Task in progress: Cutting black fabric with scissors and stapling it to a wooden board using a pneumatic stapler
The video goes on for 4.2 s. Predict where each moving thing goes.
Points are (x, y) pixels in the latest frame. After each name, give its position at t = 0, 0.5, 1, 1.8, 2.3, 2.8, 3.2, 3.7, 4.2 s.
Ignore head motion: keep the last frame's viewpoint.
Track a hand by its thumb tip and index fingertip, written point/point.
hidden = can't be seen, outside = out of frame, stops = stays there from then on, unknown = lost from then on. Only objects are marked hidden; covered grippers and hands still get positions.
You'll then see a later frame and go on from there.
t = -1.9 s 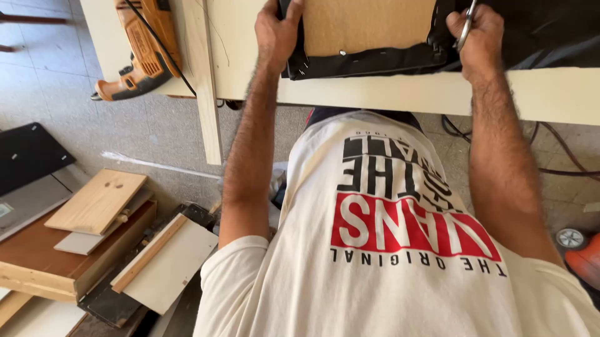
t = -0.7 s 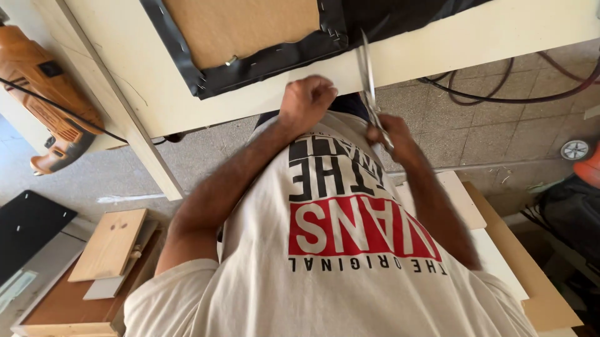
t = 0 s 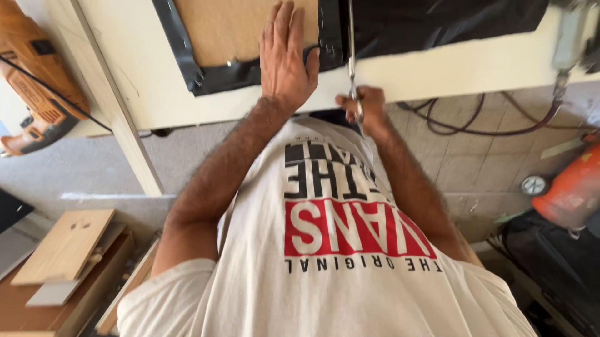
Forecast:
large metal scissors: (352, 66) (348, 30) outside outside outside outside outside outside outside
left hand: (315, 47)/(300, 9) (319, 30)/outside (315, 37)/outside (317, 34)/outside (315, 37)/(291, 6) (320, 40)/(295, 5) (316, 36)/(293, 1) (316, 32)/outside (319, 33)/outside
right hand: (335, 98)/(348, 105) (335, 67)/(343, 71) (338, 20)/(346, 40) (371, 20)/(373, 22) outside outside outside outside outside

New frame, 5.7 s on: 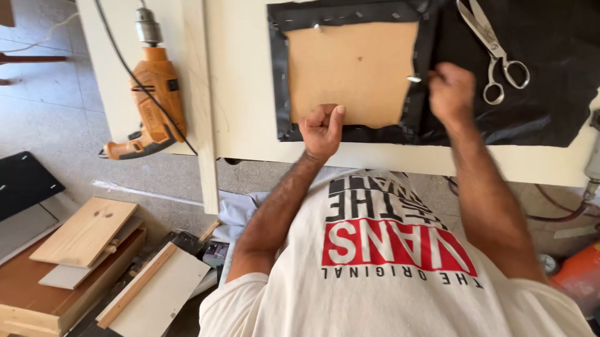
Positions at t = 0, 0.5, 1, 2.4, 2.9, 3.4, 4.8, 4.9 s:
large metal scissors: (495, 51) (495, 51) (495, 51) (495, 51) (489, 89) (460, 81) (456, 107) (446, 127)
piece of black fabric: hidden hidden (425, 109) (361, 95) (357, 89) (355, 87) (356, 99) (354, 98)
left hand: (343, 110)/(333, 128) (352, 113)/(353, 99) (300, 99)/(309, 80) (421, 97)/(417, 92) (415, 103)/(414, 96) (415, 100)/(414, 93) (418, 109)/(414, 109) (414, 108)/(414, 107)

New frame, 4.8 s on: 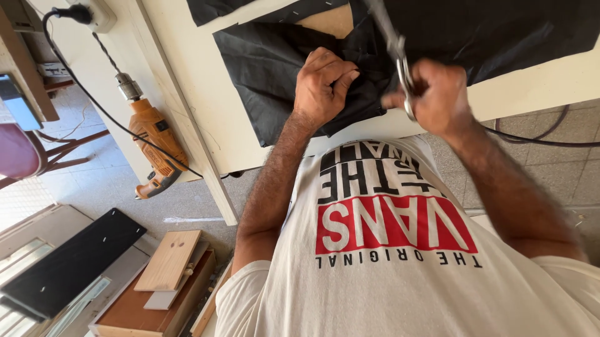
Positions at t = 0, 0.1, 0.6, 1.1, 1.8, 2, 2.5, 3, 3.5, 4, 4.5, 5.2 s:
large metal scissors: (397, 51) (398, 76) (398, 82) (398, 83) (392, 90) (392, 86) (471, 41) stops
wooden board with black upholstered edges: (328, 37) (328, 37) (328, 37) (328, 37) (328, 37) (328, 37) (328, 37) (325, 41) (321, 45) (318, 48) (347, 64) (341, 55)
piece of black fabric: (300, 80) (300, 79) (299, 78) (300, 76) (296, 77) (298, 77) (323, 75) (300, 68) (310, 78) (314, 62) (351, 76) (343, 67)
left hand: (358, 69)/(357, 69) (356, 68)/(356, 68) (360, 67)/(362, 63) (361, 67)/(362, 65) (360, 70)/(360, 72) (362, 68)/(361, 69) (239, 57)/(201, 58) (224, 81)/(224, 95) (235, 74)/(226, 86) (288, 121)/(290, 124) (277, 178)/(279, 175) (284, 54)/(275, 37)
right hand: (387, 98)/(406, 88) (393, 128)/(422, 98) (394, 138)/(430, 105) (395, 138)/(427, 104) (387, 137)/(423, 115) (392, 123)/(413, 111) (426, 60)/(419, 52) (379, 39)/(390, 47) (372, 40)/(390, 37) (382, 35)/(398, 21) outside (382, 3)/outside

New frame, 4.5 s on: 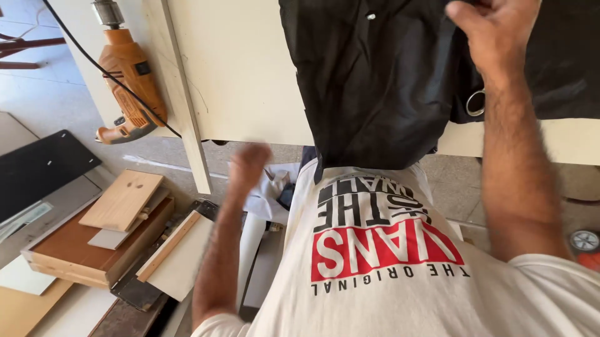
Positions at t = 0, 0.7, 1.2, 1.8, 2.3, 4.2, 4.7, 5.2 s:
wooden board with black upholstered edges: (375, 66) (372, 54) (372, 54) (372, 54) hidden hidden hidden hidden
piece of black fabric: (375, 80) (372, 71) (368, 83) (369, 78) (376, 79) (352, 81) (343, 83) (352, 79)
gray pneumatic stapler: hidden hidden hidden hidden hidden (419, 36) (351, 45) (331, 54)
left hand: (264, 159)/(267, 156) (311, 34)/(306, 10) (304, 33)/(298, 41) (304, 37)/(281, 46) (404, 6)/outside (323, 30)/(303, 37) (326, 18)/(307, 31) unknown
right hand: (449, 5)/outside (435, 10)/outside (439, 8)/(450, 6) (437, 8)/(454, 6) (470, 11)/(490, 2) (410, 54)/(415, 69) (348, 65)/(358, 64) (332, 71)/(338, 79)

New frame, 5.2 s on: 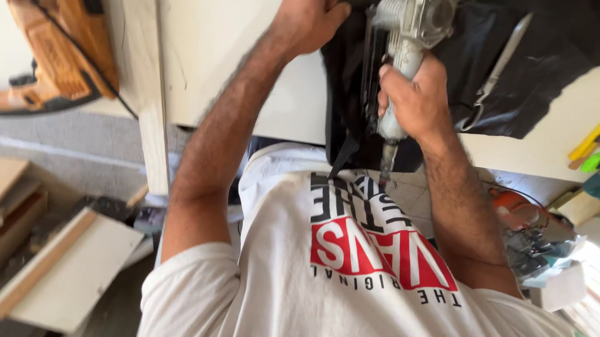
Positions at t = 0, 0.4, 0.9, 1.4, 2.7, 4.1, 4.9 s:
large metal scissors: (489, 84) (489, 84) (489, 84) (489, 84) (489, 84) (366, 64) (360, 66)
wooden board with black upholstered edges: hidden (380, 61) (335, 83) (370, 76) stops
piece of black fabric: (372, 80) (385, 78) (352, 89) (375, 81) (391, 57) (380, 48) (383, 53)
gray pneumatic stapler: (405, 56) (534, 153) (531, 118) (543, 139) stops
right hand: (383, 72)/(386, 82) (504, 156)/(509, 153) (494, 119)/(538, 100) (434, 42)/(460, 36) (468, 38)/(473, 44) (349, 118)/(397, 88) (343, 120)/(394, 101)

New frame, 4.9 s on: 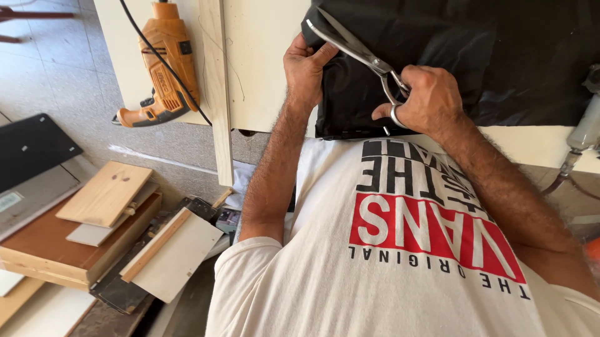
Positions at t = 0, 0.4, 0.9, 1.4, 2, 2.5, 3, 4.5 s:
piece of black fabric: (398, 51) (402, 54) (398, 56) (401, 60) (399, 62) (394, 58) (401, 56) (389, 66)
left hand: (339, 43)/(329, 31) (338, 44)/(329, 31) (337, 46)/(329, 32) (334, 31)/(329, 30) (333, 22)/(317, 39) (332, 35)/(328, 36) (327, 40)/(328, 41) (325, 23)/(323, 35)
right hand: (370, 118)/(418, 95) (370, 116)/(414, 99) (366, 113)/(408, 98) (370, 104)/(415, 94) (369, 91)/(407, 89) (383, 119)/(425, 103) (369, 129)/(410, 90) (375, 102)/(415, 100)

